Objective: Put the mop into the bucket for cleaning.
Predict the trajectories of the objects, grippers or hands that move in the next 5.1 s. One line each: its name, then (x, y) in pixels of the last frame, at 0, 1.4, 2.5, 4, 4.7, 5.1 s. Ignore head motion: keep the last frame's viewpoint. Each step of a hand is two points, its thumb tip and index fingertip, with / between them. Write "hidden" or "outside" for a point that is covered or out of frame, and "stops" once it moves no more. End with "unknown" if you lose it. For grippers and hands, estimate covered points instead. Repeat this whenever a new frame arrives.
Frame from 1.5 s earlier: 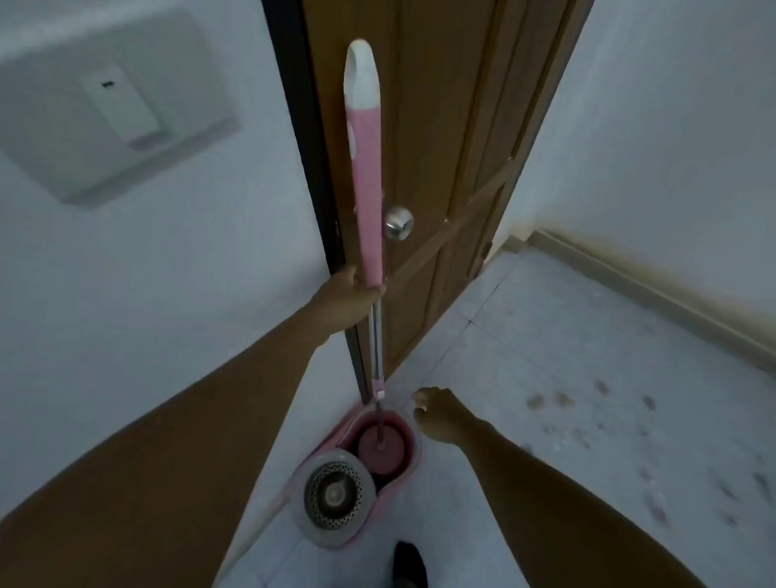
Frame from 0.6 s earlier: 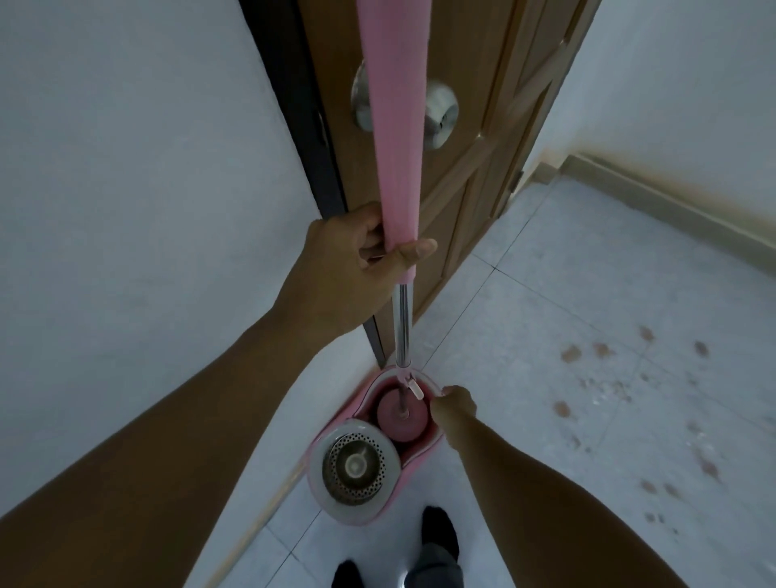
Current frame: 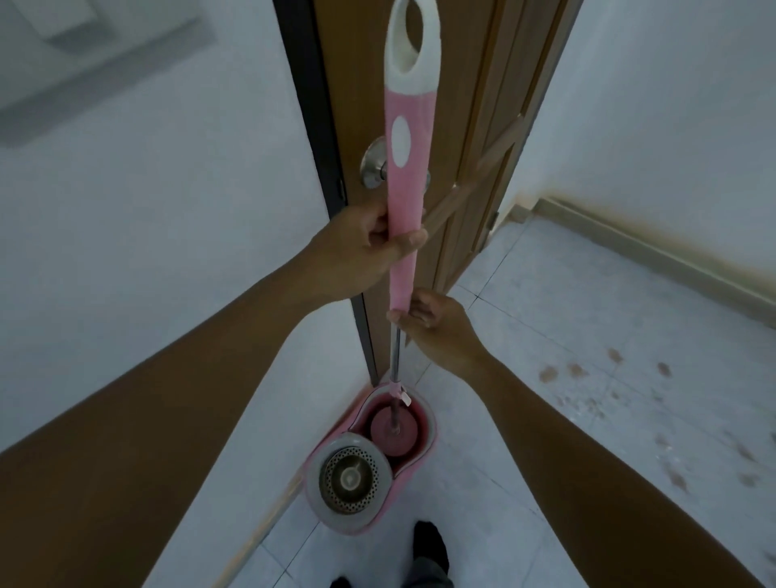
pink spin mop: (399, 315) (411, 335) (433, 287) (400, 364) (416, 321) (416, 295)
left hand: (421, 234)/(418, 205) (432, 285)/(425, 269) (456, 237)/(460, 218) (407, 343)/(410, 322) (437, 283)/(431, 253) (452, 235)/(428, 194)
right hand: (390, 315)/(395, 301) (402, 350)/(405, 343) (427, 306)/(428, 306) (393, 373)/(394, 365) (402, 349)/(404, 340) (394, 347)/(393, 335)

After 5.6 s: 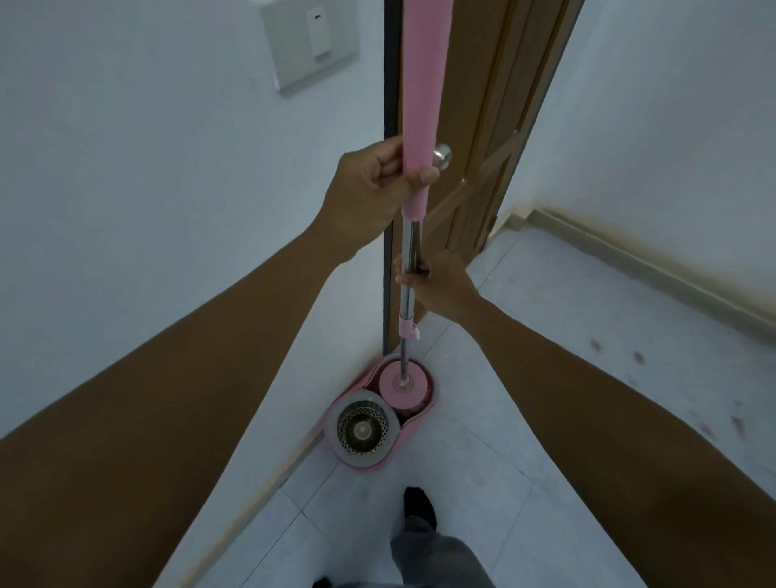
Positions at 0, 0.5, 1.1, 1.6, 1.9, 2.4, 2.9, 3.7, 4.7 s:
pink spin mop: (412, 225) (331, 245) (320, 272) (323, 302) (344, 334) (377, 273) (393, 265) (361, 345) (379, 274)
left hand: (428, 176)/(421, 151) (310, 190)/(312, 155) (306, 223)/(308, 192) (314, 265)/(315, 239) (346, 306)/(347, 285) (392, 221)/(395, 202) (409, 218)/(408, 208) (366, 329)/(370, 322) (396, 220)/(395, 209)
right hand: (400, 276)/(399, 266) (335, 304)/(336, 293) (320, 321)/(323, 309) (326, 342)/(324, 333) (333, 359)/(342, 349) (369, 285)/(374, 278) (384, 279)/(388, 279) (357, 356)/(357, 354) (373, 287)/(374, 286)

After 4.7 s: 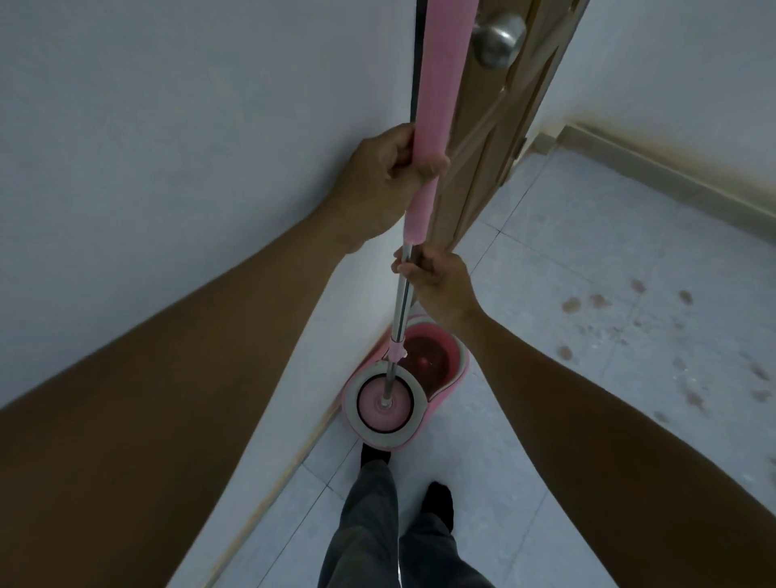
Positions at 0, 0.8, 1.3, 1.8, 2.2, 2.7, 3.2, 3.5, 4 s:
pink spin mop: (412, 249) (407, 303) (445, 197) (414, 275) (392, 340) (409, 291) (433, 199) (412, 255) (394, 329)
left hand: (443, 163)/(436, 143) (430, 253)/(425, 238) (502, 33)/(495, 10) (441, 183)/(438, 164) (406, 300)/(406, 281) (434, 204)/(439, 194) (462, 125)/(457, 108) (431, 202)/(427, 183) (401, 306)/(404, 290)
right hand: (402, 265)/(402, 262) (396, 309)/(395, 300) (431, 210)/(425, 198) (404, 281)/(402, 275) (391, 346)/(389, 348) (397, 299)/(396, 291) (419, 223)/(418, 215) (399, 275)/(399, 266) (381, 343)/(385, 340)

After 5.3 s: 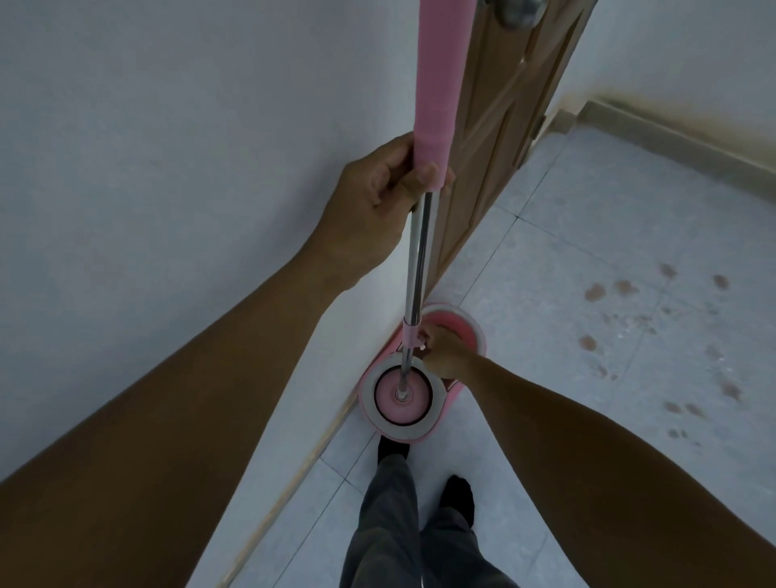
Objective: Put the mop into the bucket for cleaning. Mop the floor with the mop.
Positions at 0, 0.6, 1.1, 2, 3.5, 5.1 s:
pink spin mop: (427, 196) (416, 212) (482, 182) outside outside outside
left hand: (428, 169)/(436, 144) (431, 183)/(429, 157) (548, 145)/(516, 73) unknown
right hand: (426, 361)/(418, 340) (415, 343)/(410, 325) (426, 300)/(436, 309) (600, 455)/(594, 454) outside outside

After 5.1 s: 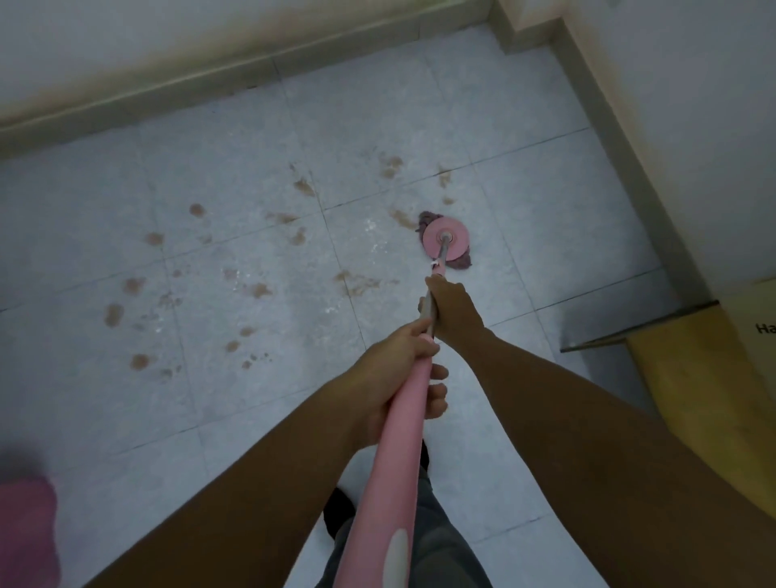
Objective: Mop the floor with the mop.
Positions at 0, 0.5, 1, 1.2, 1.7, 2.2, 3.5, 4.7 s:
pink spin mop: (426, 330) (375, 401) (387, 345) (430, 277) (440, 240) (397, 363) (443, 178) (339, 375)
left hand: (434, 346)/(436, 320) (371, 435)/(373, 422) (394, 367)/(398, 331) (442, 281)/(434, 246) (453, 244)/(447, 212) (402, 404)/(398, 350) (450, 166)/(442, 151) (330, 385)/(329, 370)
right hand: (428, 297)/(430, 291) (390, 379)/(387, 386) (406, 311)/(403, 293) (434, 255)/(434, 238) (448, 239)/(451, 230) (390, 343)/(401, 325) (441, 176)/(443, 153) (350, 335)/(347, 311)

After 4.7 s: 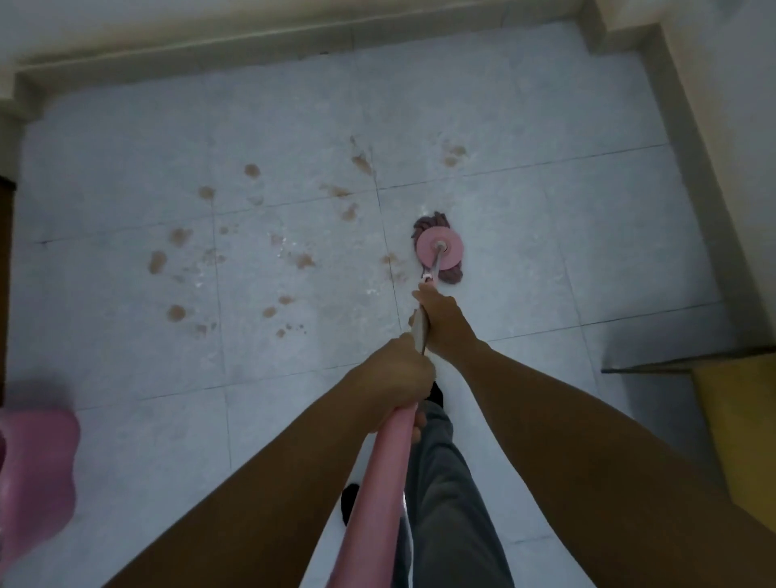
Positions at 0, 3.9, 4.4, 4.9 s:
pink spin mop: (415, 354) (284, 365) (364, 243) (290, 303)
left hand: (425, 362)/(417, 347) (250, 378)/(255, 381) unknown
right hand: (421, 316)/(420, 292) (321, 341)/(322, 330) (369, 226)/(373, 207) (321, 292)/(324, 275)

